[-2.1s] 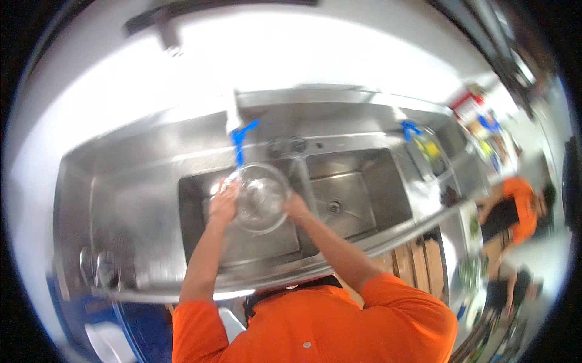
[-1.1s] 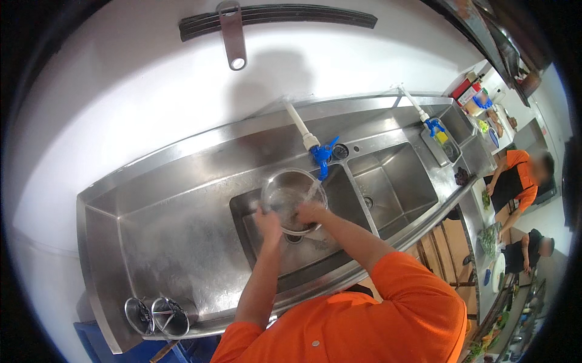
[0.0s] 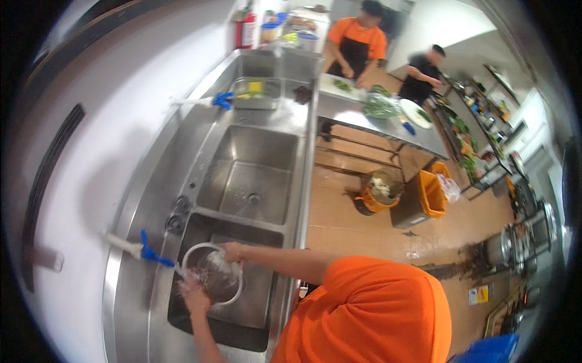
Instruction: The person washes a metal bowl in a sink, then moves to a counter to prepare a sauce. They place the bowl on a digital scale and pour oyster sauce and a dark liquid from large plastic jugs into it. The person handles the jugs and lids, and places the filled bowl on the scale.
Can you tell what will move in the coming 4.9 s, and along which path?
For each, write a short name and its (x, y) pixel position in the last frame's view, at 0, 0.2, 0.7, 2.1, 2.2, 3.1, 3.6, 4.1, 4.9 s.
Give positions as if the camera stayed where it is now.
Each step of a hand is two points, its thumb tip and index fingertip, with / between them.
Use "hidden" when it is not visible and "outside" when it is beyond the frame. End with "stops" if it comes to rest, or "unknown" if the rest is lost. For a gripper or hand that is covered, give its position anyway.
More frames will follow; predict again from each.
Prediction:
stainless steel mixing bowl: (212, 273) (207, 286) (211, 277) (209, 269) (208, 267) (224, 290) (200, 288) (213, 244) (418, 231)
left hand: (208, 290)/(201, 274) (183, 295)/(177, 282) (196, 294)/(186, 291) (197, 264)/(192, 261) (206, 262)/(196, 256) (209, 306)/(210, 309) (172, 304)/(177, 298) (191, 249)/(192, 246) (256, 200)/(239, 198)
right hand: (227, 259)/(219, 246) (222, 266)/(214, 259) (197, 286)/(195, 281) (223, 260)/(200, 251) (215, 262)/(198, 252) (233, 270)/(235, 271) (219, 278)/(217, 281) (239, 247)/(216, 225) (422, 251)/(430, 233)

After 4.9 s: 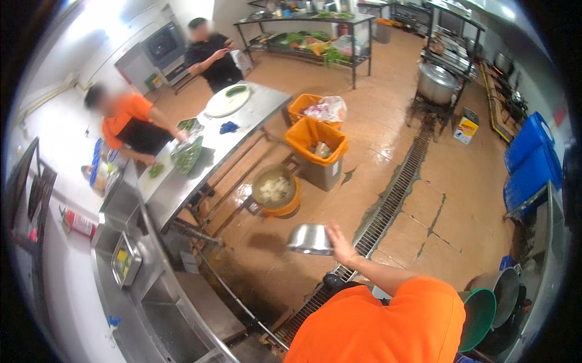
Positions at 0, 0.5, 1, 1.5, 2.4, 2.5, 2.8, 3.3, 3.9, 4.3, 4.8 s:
stainless steel mixing bowl: (311, 240) (410, 202) (426, 230) (407, 127) (359, 53) (357, 52) (332, 47) (303, 44) (267, 38) (256, 45) (254, 39)
left hand: outside (269, 271)/(261, 267) (308, 196)/(306, 204) (353, 114)/(351, 117) (355, 59)/(356, 61) (353, 58)/(354, 60) (332, 50)/(331, 51) (303, 46)/(303, 47) (269, 38)/(270, 40) (256, 45)/(257, 46) (251, 40)/(252, 41)
right hand: (338, 248)/(326, 226) (406, 220)/(420, 211) (433, 231)/(440, 233) (415, 135)/(414, 137) (370, 52)/(369, 56) (368, 50)/(366, 54) (342, 44)/(341, 47) (313, 43)/(313, 45) (274, 34)/(274, 36) (271, 9)/(270, 11) (283, 7)/(290, 4)

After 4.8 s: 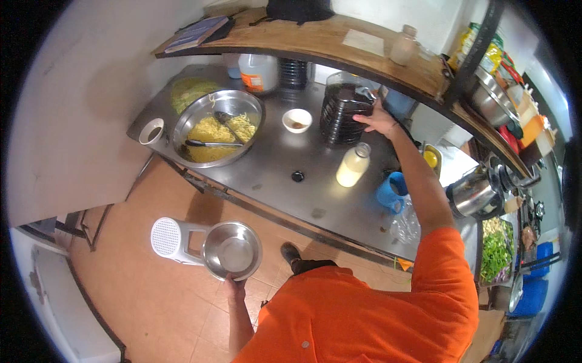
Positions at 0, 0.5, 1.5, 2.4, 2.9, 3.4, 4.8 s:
stainless steel mixing bowl: (231, 250) (234, 234) (238, 233) (229, 225) (231, 225) (236, 225) (229, 222)
ribbed jug of dark liquid: (346, 111) (315, 95) (289, 84) stops
small bottle of pale yellow liquid: (353, 165) (353, 165) (353, 165) (353, 165) (352, 164) (353, 164) (238, 31)
black bottle cap: (297, 176) (297, 176) (260, 183) (378, 148) (370, 156) (370, 156) hidden
left hand: (233, 272)/(233, 264) (232, 251)/(236, 247) (233, 236)/(237, 236) (220, 228)/(222, 227) (225, 231)/(226, 229) (227, 228)/(230, 228) (222, 228)/(226, 231)
right hand: (357, 118)/(376, 94) (318, 95)/(326, 88) (281, 179)/(282, 178) (366, 146)/(379, 147) (359, 157)/(371, 154) (364, 153)/(381, 148) (236, 15)/outside

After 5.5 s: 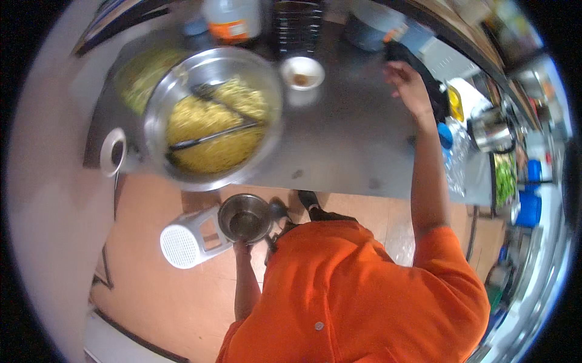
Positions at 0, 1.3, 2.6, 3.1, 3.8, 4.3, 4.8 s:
stainless steel mixing bowl: (245, 218) (244, 214) (258, 309) (248, 335) outside outside outside
large plastic oyster sauce jug: (414, 38) (399, 59) (365, 135) (251, 256) (173, 319) outside outside
white jug cap: hidden hidden (412, 83) (222, 243) (164, 323) outside outside
left hand: (240, 231)/(242, 229) (240, 228)/(240, 224) (263, 317)/(266, 313) (256, 338)/(258, 334) outside outside outside
right hand: (393, 72)/(390, 64) (433, 33)/(427, 42) (415, 105)/(404, 95) (223, 247)/(239, 248) (172, 327)/(172, 320) outside outside

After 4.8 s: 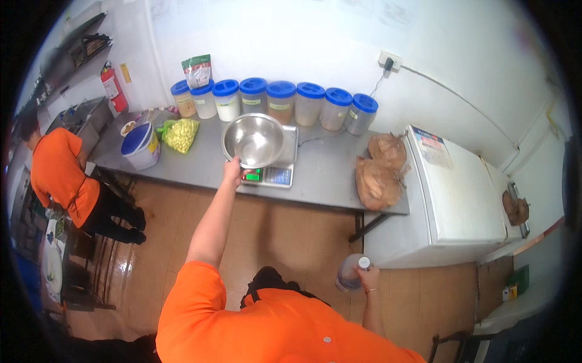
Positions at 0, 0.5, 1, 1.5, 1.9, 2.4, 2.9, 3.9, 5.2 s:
stainless steel mixing bowl: (253, 141) (261, 131) stops
large plastic oyster sauce jug: (352, 272) (343, 187) (334, 164) (336, 165) (337, 164) (340, 173) (339, 178) (326, 167) (318, 161)
white jug cap: (364, 262) (364, 170) (351, 152) (349, 152) (348, 150) (350, 143) hidden hidden (323, 136)
left hand: (239, 156)/(243, 157) (264, 166)/(257, 170) (282, 184)/(281, 196) (280, 185)/(280, 195) (280, 183)/(279, 194) (346, 151)/(347, 145) (350, 151)/(350, 145) (347, 151)/(344, 148) (322, 145)/(327, 136)
right hand: (355, 268)/(360, 269) (356, 176)/(358, 179) (345, 160)/(348, 163) (344, 161)/(346, 165) (343, 159)/(345, 163) (344, 162)/(344, 166) (345, 164)/(346, 168) (341, 168)/(339, 174) (316, 147)/(318, 150)

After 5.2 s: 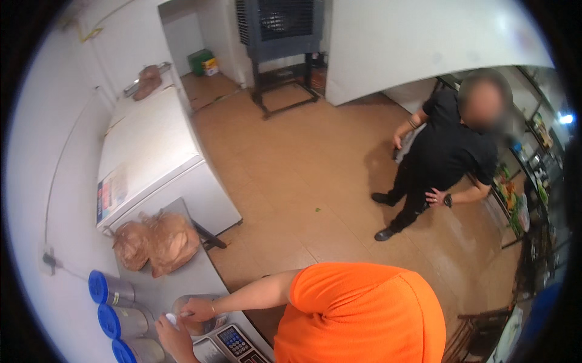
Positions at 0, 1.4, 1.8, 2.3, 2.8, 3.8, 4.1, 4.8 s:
large plastic oyster sauce jug: (195, 312) (196, 316) (226, 318) (260, 354) outside (258, 354) (254, 362) (254, 361)
white jug cap: (170, 319) outside stops
left hand: (179, 316)/(165, 315) outside outside outside outside/(236, 355) outside/(253, 344) outside/(249, 348) outside/(254, 353)
right hand: (183, 321)/(183, 318) (185, 307)/(193, 305) (207, 303)/(221, 304) (242, 345)/(255, 345) outside outside outside outside/(220, 357)

